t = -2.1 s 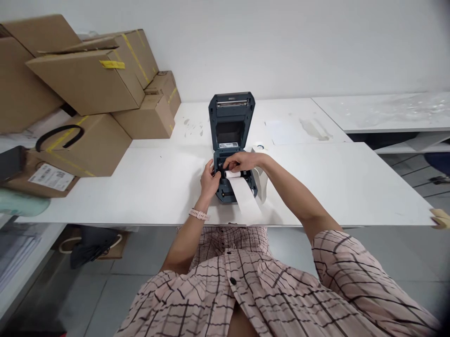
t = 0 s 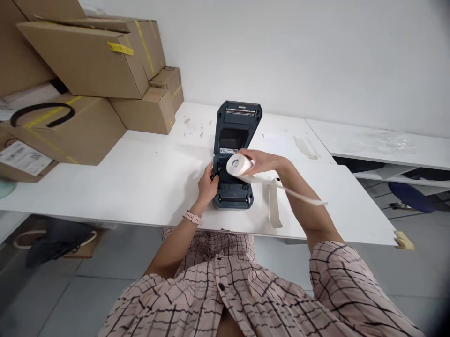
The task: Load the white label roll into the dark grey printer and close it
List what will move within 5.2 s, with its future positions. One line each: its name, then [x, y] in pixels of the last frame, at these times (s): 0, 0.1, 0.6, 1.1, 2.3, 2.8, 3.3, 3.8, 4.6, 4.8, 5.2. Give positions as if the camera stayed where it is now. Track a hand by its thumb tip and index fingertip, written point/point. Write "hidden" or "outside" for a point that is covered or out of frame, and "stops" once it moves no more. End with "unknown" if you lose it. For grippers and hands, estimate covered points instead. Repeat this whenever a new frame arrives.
dark grey label printer with hinged lid: [236, 155] [236, 155] [236, 155] [236, 155] [235, 162] [234, 177] stops
large wide white label roll: [240, 166] [233, 172] stops
left hand: [218, 176]/[214, 162] [218, 176]/[212, 162] [217, 177]/[211, 160] [217, 176]/[214, 161] [233, 203]/[209, 181] [225, 187]/[208, 175] [227, 190]/[214, 174] [242, 223]/[231, 236] [216, 195]/[211, 187] [223, 197]/[212, 180] [217, 197]/[212, 181]
right hand: [243, 177]/[236, 162] [233, 184]/[228, 169] [230, 186]/[228, 173] [228, 190]/[223, 179] [273, 123]/[251, 119] [251, 189]/[254, 174] [251, 193]/[254, 174] [250, 192]/[253, 175] [236, 191]/[233, 171] [242, 196]/[242, 180] [260, 198]/[255, 185]

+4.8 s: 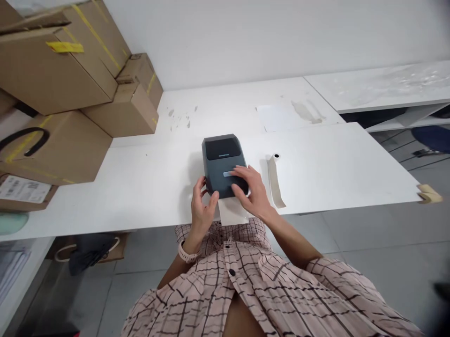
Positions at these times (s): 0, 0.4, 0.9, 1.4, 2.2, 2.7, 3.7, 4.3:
dark grey label printer with hinged lid: [225, 166] [226, 166] [222, 143] [221, 139] stops
small narrow white label roll: [274, 159] [274, 159] [274, 159] [274, 159] [274, 159] [274, 159] [225, 162] [218, 168]
large wide white label roll: [222, 160] [222, 160] [222, 160] [222, 161] [258, 135] [248, 146] stops
left hand: [216, 190]/[203, 174] [209, 191]/[203, 174] [208, 161]/[200, 149] [210, 168]/[208, 162] [209, 169]/[211, 165] [207, 168]/[210, 165] [208, 169]/[212, 163] [211, 167]/[211, 159]
right hand: [234, 185]/[231, 168] [256, 182]/[249, 168] [245, 112]/[243, 93] [224, 149]/[214, 132] [256, 144]/[248, 116] [257, 148]/[255, 129] [226, 169]/[215, 156] [225, 188]/[216, 182]

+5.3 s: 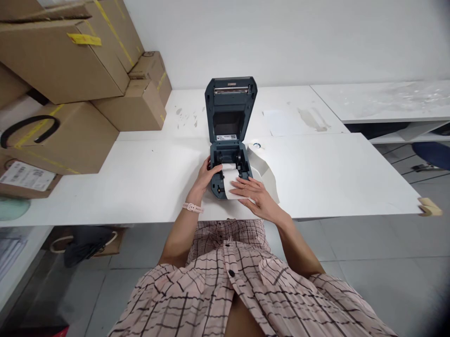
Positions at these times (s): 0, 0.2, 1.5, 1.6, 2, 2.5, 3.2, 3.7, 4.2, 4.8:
dark grey label printer with hinged lid: [230, 139] [230, 139] [232, 164] [231, 166] [231, 165] [231, 166] [231, 166] [233, 166] [234, 157] [230, 142]
left hand: [222, 165]/[216, 155] [223, 164]/[216, 154] [225, 196]/[199, 172] [214, 188]/[194, 171] [219, 180]/[206, 169] [220, 183]/[207, 172] [237, 203]/[231, 215] [208, 190]/[207, 184] [207, 149]/[201, 134] [220, 166]/[213, 150]
right hand: [239, 199]/[229, 192] [238, 203]/[229, 195] [252, 174]/[248, 156] [249, 182]/[253, 161] [250, 179]/[255, 160] [246, 180]/[253, 165] [247, 180]/[255, 164] [233, 187]/[232, 174] [267, 131]/[268, 98] [230, 132]/[221, 126]

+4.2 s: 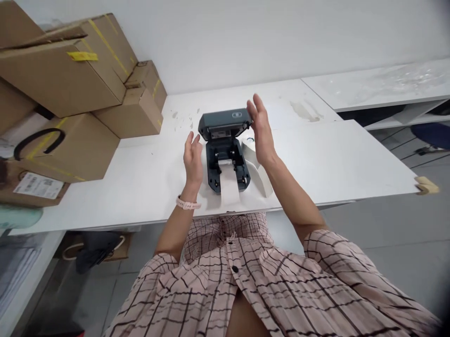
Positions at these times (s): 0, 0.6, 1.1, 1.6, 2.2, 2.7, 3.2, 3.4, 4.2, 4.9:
dark grey label printer with hinged lid: [226, 150] [223, 137] stops
small narrow white label roll: [226, 164] [226, 164] [225, 164] [324, 151] [265, 148] stops
large wide white label roll: [249, 145] [249, 145] [249, 145] [249, 145] [249, 145] [256, 133] [226, 157] stops
left hand: [201, 145]/[195, 133] [217, 162]/[209, 148] [211, 164]/[199, 146] [211, 163]/[201, 148] unknown
right hand: [252, 122]/[251, 92] [221, 128]/[213, 124] [226, 165]/[215, 163] [315, 150]/[307, 146] [267, 149]/[257, 135] [254, 140]/[250, 126] [223, 168]/[217, 156] [221, 166]/[214, 152] [223, 191]/[219, 179] [230, 179]/[222, 172]

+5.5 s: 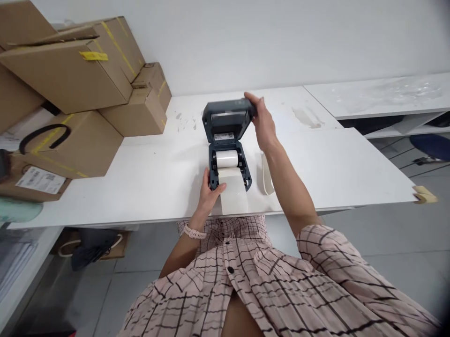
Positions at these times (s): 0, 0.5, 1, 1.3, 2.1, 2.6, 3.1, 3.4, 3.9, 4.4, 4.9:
dark grey label printer with hinged lid: [228, 144] [229, 162] [229, 163] [229, 164] [229, 161] [230, 163] [229, 146] [227, 138] stops
large wide white label roll: [227, 159] [227, 159] [227, 159] [227, 159] [227, 159] [227, 159] [227, 159] [227, 159] [227, 160] [253, 140] [254, 143]
left hand: [224, 181]/[206, 167] [214, 173]/[200, 167] [217, 177]/[205, 167] [224, 196]/[222, 201] [207, 184]/[203, 177] [218, 186]/[208, 172] [208, 149]/[201, 139] [217, 166]/[211, 151] [216, 167]/[213, 150] unknown
right hand: [258, 102]/[242, 95] [243, 171]/[251, 156] [243, 175]/[249, 160] [243, 174]/[248, 160] [230, 180]/[227, 171] [252, 184]/[256, 169] [253, 137]/[256, 115] [235, 105]/[248, 80] [225, 166]/[211, 149] [253, 152]/[239, 120] [254, 149]/[252, 128]

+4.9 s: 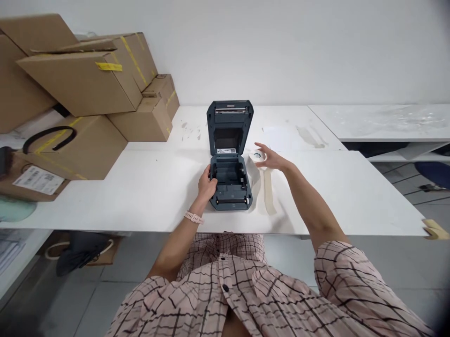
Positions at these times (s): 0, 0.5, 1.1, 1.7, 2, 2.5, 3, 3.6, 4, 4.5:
dark grey label printer with hinged lid: [230, 154] [230, 154] [230, 154] [230, 154] [230, 154] [230, 154] [230, 154] [229, 178] stops
small narrow white label roll: [268, 169] [275, 171] [226, 179] [229, 182] [229, 182] [230, 182] [229, 181] hidden hidden hidden
left hand: [216, 181]/[211, 163] [216, 181]/[211, 164] [217, 180]/[213, 163] [220, 177]/[213, 163] [221, 175]/[213, 163] [222, 174]/[213, 163] [222, 173]/[213, 164] [202, 185]/[200, 175] [224, 187]/[211, 174] [229, 212]/[226, 225]
right hand: [256, 166]/[256, 144] [272, 171]/[266, 165] [225, 186]/[217, 175] [232, 204]/[225, 198] [232, 205]/[226, 198] [232, 212]/[226, 205] [261, 147]/[261, 128] [248, 185]/[240, 172] [245, 192]/[244, 175] [246, 192]/[238, 179]

